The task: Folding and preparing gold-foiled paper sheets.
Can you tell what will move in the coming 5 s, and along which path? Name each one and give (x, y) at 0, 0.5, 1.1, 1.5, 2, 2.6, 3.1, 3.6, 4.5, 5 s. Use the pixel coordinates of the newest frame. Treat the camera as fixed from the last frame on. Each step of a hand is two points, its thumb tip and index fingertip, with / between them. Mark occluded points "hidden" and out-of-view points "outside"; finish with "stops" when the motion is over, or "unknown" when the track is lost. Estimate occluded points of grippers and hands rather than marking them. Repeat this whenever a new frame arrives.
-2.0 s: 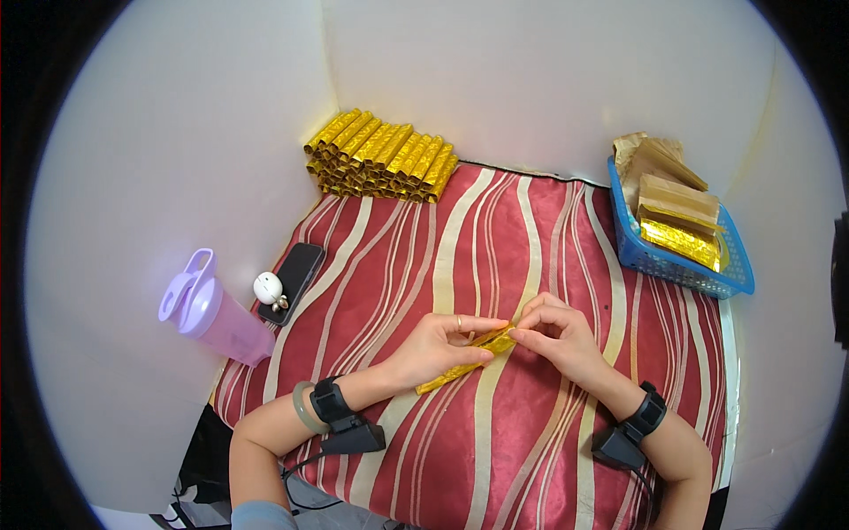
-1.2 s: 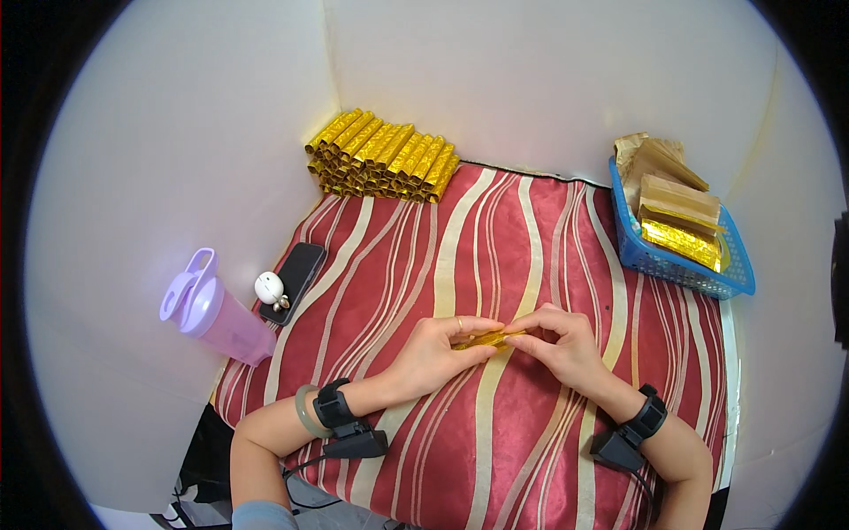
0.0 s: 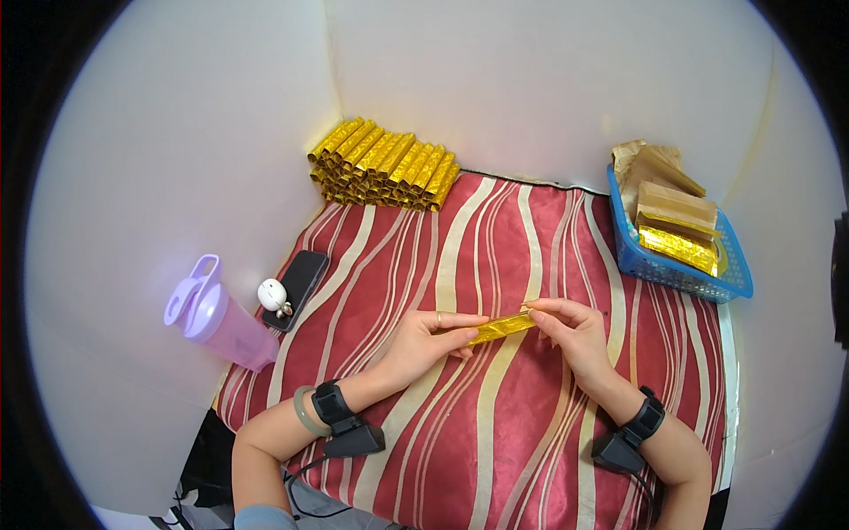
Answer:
rolled gold foil tube: (494, 330) (499, 318) (383, 166) (402, 149) (409, 160) (421, 169) (470, 186) stops
stack of gold-foiled paper sheets: (678, 228) (678, 228) (678, 228) (678, 228) (678, 228) (678, 228) (668, 223) (666, 230) (659, 220) (648, 233)
left hand: (473, 335)/(484, 320) (459, 318)/(471, 296) (360, 187)/(359, 174) (392, 169)/(391, 150) (407, 183)/(406, 169) (413, 200)/(399, 184) (423, 216)/(433, 212) (470, 249)/(478, 253) (567, 281)/(575, 280) (568, 282)/(573, 284)
right hand: (533, 314)/(524, 307) (541, 302)/(534, 298) (545, 299)/(533, 291) (535, 308)/(523, 302) (526, 315)/(514, 309) (634, 247)/(640, 226) (671, 258)/(685, 231) (699, 267)/(697, 233) (683, 238)/(685, 224) (684, 233)/(696, 216)

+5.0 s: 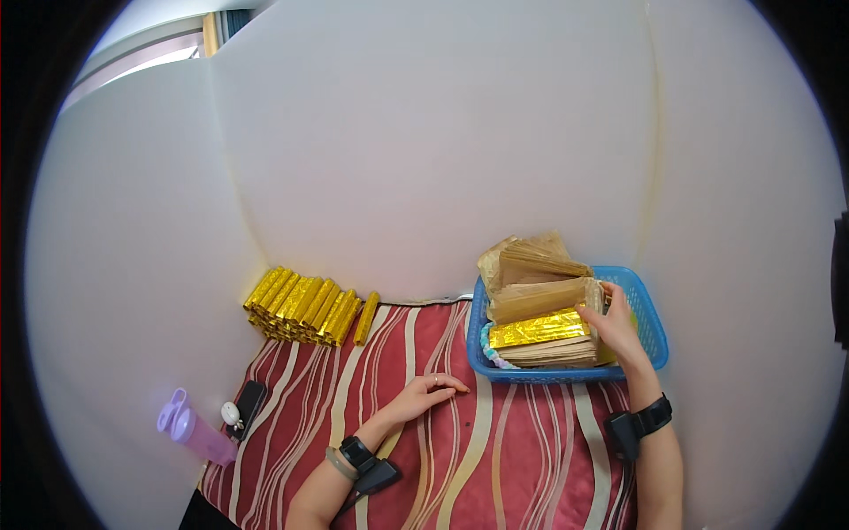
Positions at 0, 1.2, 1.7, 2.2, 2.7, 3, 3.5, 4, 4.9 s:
stack of gold-foiled paper sheets: (543, 322) (541, 312) (541, 309) (587, 271) (483, 438) (481, 420) (481, 424) (480, 427) (483, 419)
right hand: (582, 312)/(598, 286) (565, 309)/(599, 288) (563, 314)/(580, 292) (622, 273)/(640, 256) (508, 410)/(519, 395) (504, 406)/(524, 393) (529, 384)/(540, 377) (538, 352)/(544, 348) (527, 374)/(538, 365)

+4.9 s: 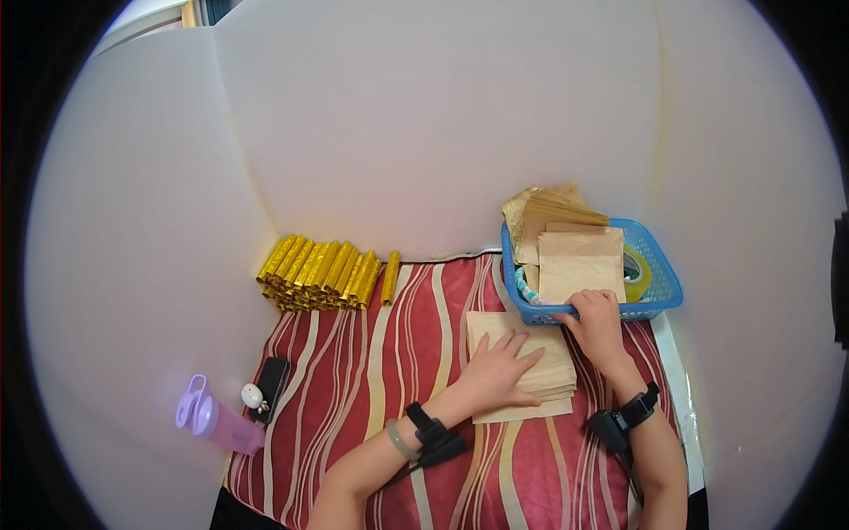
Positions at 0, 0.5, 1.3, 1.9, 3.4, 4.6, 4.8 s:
stack of gold-foiled paper sheets: (520, 366) (517, 365) (517, 356) (517, 346) stops
single gold-foiled paper sheet: hidden hidden hidden (509, 394) (514, 390) (421, 400) (430, 396)
left hand: (534, 400)/(539, 349) (454, 357)/(458, 341) (486, 423)/(489, 409) (482, 401)/(474, 395) (483, 407)/(485, 399) (427, 448)/(419, 436) (428, 447)/(421, 438)
right hand: (559, 317)/(568, 309) (551, 333)/(550, 321) (518, 408)/(509, 367) (507, 385)/(502, 348) (515, 387)/(510, 348) (467, 453)/(445, 417) (464, 440)/(452, 428)

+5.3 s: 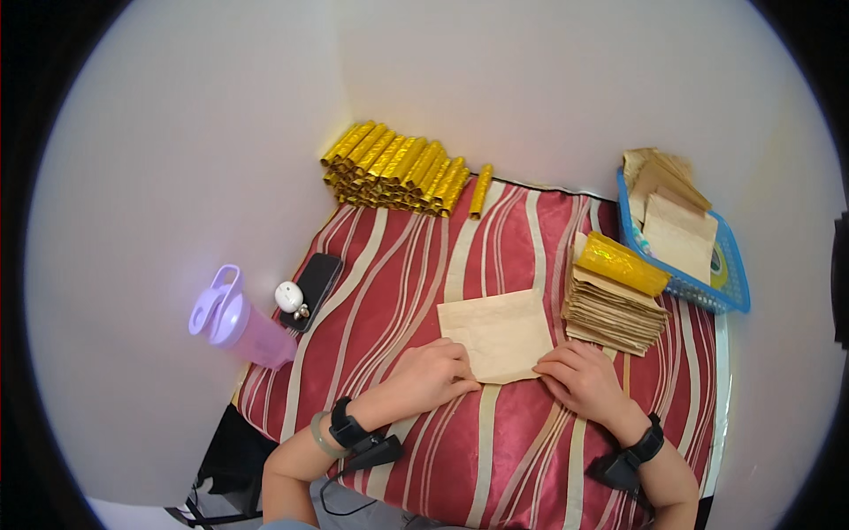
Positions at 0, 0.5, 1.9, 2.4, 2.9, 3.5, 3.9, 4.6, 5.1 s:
single gold-foiled paper sheet: (496, 337) (493, 338) (509, 397) (488, 386) (483, 386) (485, 367) (491, 365) (494, 357) (490, 356)
left hand: (476, 390)/(466, 381) (464, 378)/(466, 358) (469, 402)/(491, 372) (454, 365)/(479, 354) (459, 372)/(476, 361) (459, 374)/(467, 357) (465, 413)/(467, 384) (461, 386)/(451, 380) (460, 383)/(474, 343)
right hand: (544, 378)/(541, 370) (535, 373)/(534, 354) (496, 418)/(490, 389) (506, 400)/(521, 347) (507, 415)/(527, 350) (515, 395)/(526, 341) (524, 407)/(532, 372) (531, 382)/(536, 362) (524, 376)/(518, 348)

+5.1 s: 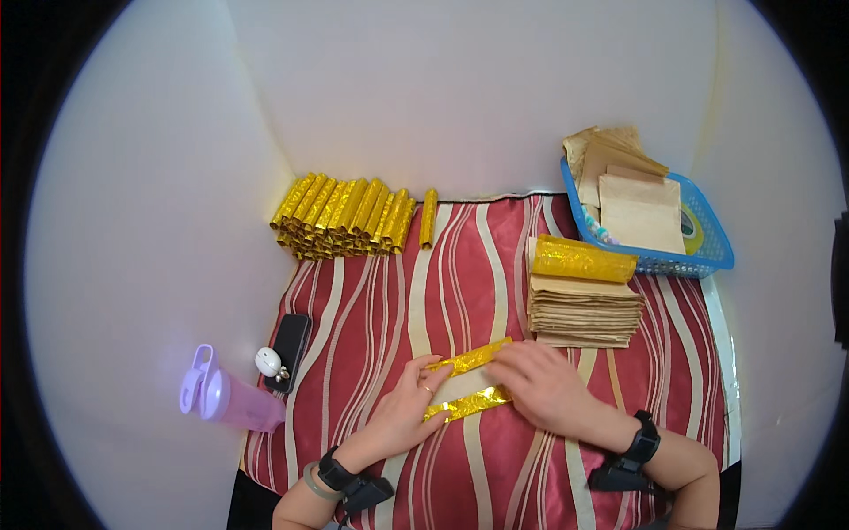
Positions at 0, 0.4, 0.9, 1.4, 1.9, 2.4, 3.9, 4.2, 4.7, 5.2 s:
single gold-foiled paper sheet: (470, 382) (473, 380) (473, 384) (441, 366) (435, 377) (458, 355) (500, 427) (475, 422) stops
left hand: (448, 413)/(452, 372) (447, 416)/(454, 377) (443, 413)/(451, 369) (398, 373)/(410, 347) (455, 429)/(443, 409) (446, 413)/(443, 404) (452, 421)/(468, 392) (436, 393)/(451, 378) (448, 430)/(444, 409) (460, 469)/(454, 449)
right hand: (510, 393)/(495, 368) (439, 429)/(446, 363) (499, 398)/(509, 340) (490, 410)/(491, 361) (498, 404)/(490, 392) (496, 407)/(493, 398) (498, 397)/(478, 380) (498, 398)/(480, 379) (506, 430)/(488, 387) (512, 453)/(501, 416)

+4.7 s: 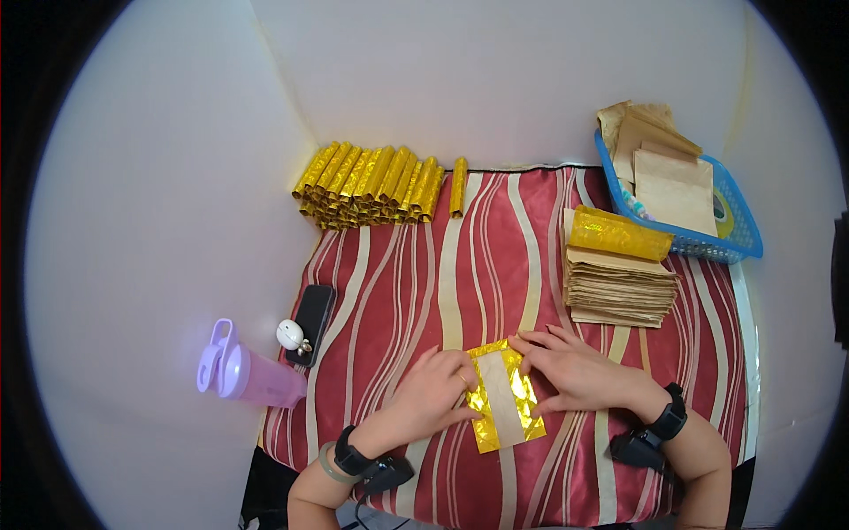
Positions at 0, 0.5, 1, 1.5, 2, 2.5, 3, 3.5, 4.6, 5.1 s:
single gold-foiled paper sheet: (501, 396) (499, 397) (498, 396) (497, 390) (498, 390) (496, 372) (490, 351) stops
left hand: (474, 407)/(471, 386) (484, 448)/(479, 427) (491, 458)/(482, 421) (484, 440)/(481, 423) (476, 431)/(489, 417) (489, 434)/(505, 425) (473, 405)/(469, 397) (463, 393)/(462, 385) (466, 383)/(454, 380) (475, 398)/(508, 375)
right hand: (533, 409)/(516, 363) (537, 432)/(528, 394) (536, 446)/(524, 386) (533, 424)/(528, 388) (536, 418)/(531, 373) (519, 395)/(530, 346) (549, 356)/(555, 352) (551, 370)/(556, 361) (543, 362)/(549, 352) (556, 389)/(531, 366)

